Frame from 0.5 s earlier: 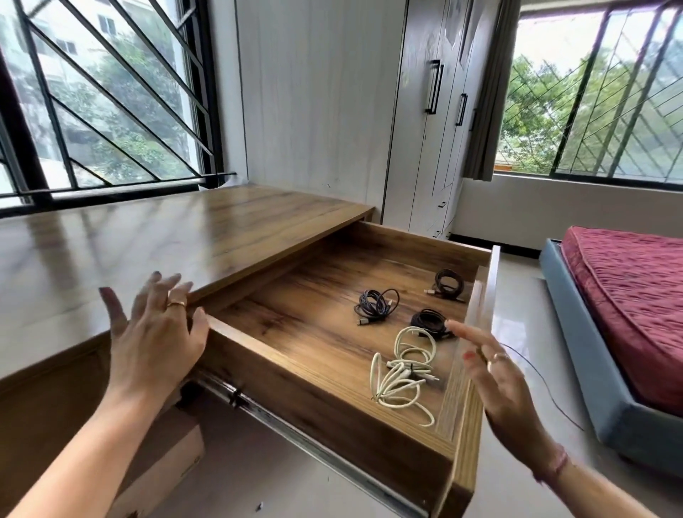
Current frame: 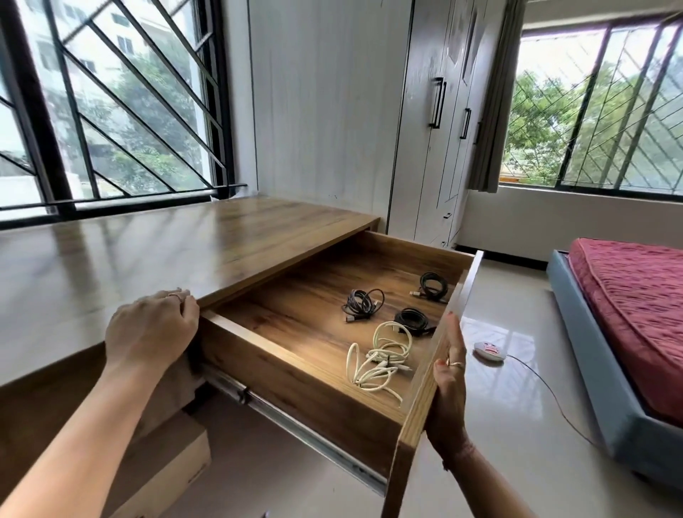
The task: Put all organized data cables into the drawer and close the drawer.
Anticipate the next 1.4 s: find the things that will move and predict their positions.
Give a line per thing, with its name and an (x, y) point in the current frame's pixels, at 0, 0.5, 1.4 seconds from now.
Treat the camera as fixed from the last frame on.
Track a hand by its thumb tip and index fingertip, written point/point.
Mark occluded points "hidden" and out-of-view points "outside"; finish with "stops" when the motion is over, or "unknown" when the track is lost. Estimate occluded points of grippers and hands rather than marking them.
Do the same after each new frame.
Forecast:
wooden desk drawer: (341, 336) (312, 315) (280, 296)
left hand: (183, 296)/(178, 303) (192, 299)/(185, 294) (207, 344)/(185, 311)
right hand: (434, 363)/(443, 315) (348, 323)/(364, 283) (240, 281)/(264, 252)

